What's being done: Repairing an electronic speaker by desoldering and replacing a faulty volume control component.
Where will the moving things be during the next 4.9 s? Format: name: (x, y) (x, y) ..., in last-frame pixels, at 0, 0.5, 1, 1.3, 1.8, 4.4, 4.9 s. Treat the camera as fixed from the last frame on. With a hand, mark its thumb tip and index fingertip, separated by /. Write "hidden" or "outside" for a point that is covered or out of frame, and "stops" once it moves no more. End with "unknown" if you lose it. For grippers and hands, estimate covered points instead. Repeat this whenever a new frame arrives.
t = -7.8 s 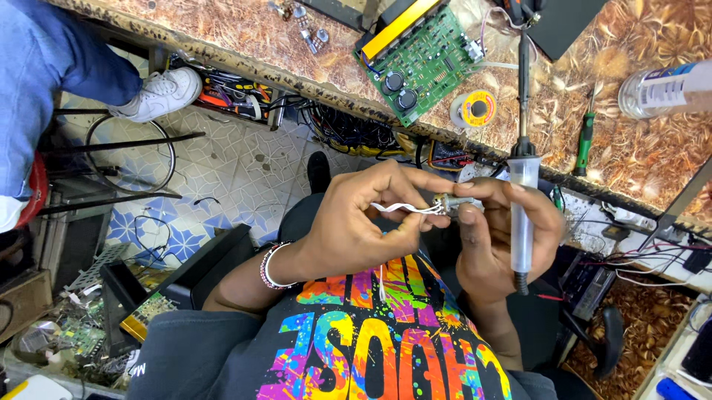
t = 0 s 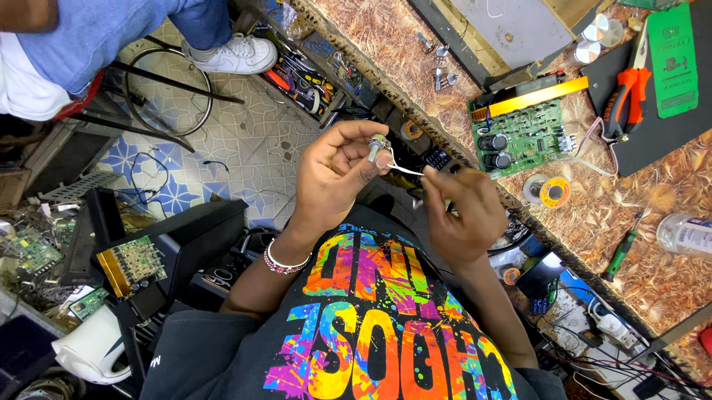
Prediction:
potentiometer with white wire: (379, 147) (375, 142) (371, 138) (369, 137) (331, 103) hidden (374, 148)

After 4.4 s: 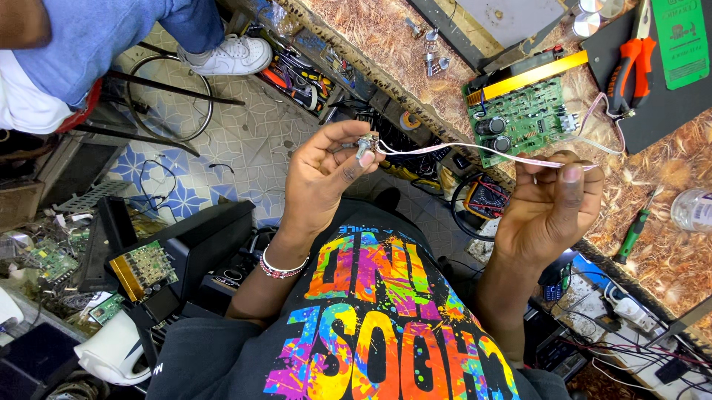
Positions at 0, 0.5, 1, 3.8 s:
potentiometer with white wire: hidden (365, 144) (375, 145) (498, 223)

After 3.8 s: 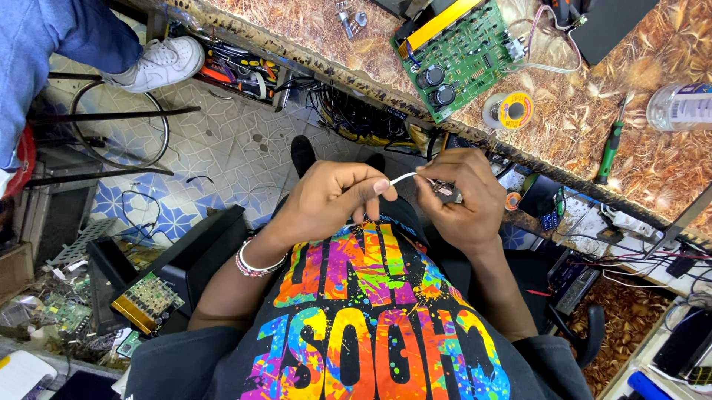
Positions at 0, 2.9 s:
potentiometer with white wire: (443, 189) (519, 226)
left hand: (242, 161)/(249, 173) (341, 143)/(360, 150)
right hand: (538, 165)/(531, 176) (563, 214)/(567, 219)

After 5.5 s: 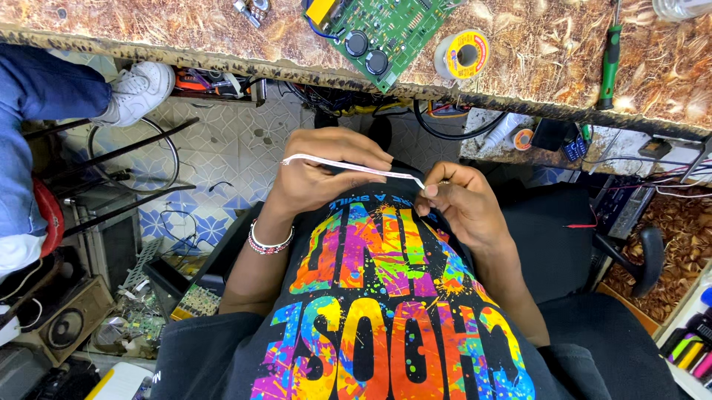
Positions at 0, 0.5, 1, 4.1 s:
potentiometer with white wire: (428, 192) (452, 185) (466, 181) (380, 155)
left hand: (237, 129)/(245, 143) (252, 129)/(256, 139) (257, 119)/(263, 130) (252, 152)/(255, 164)

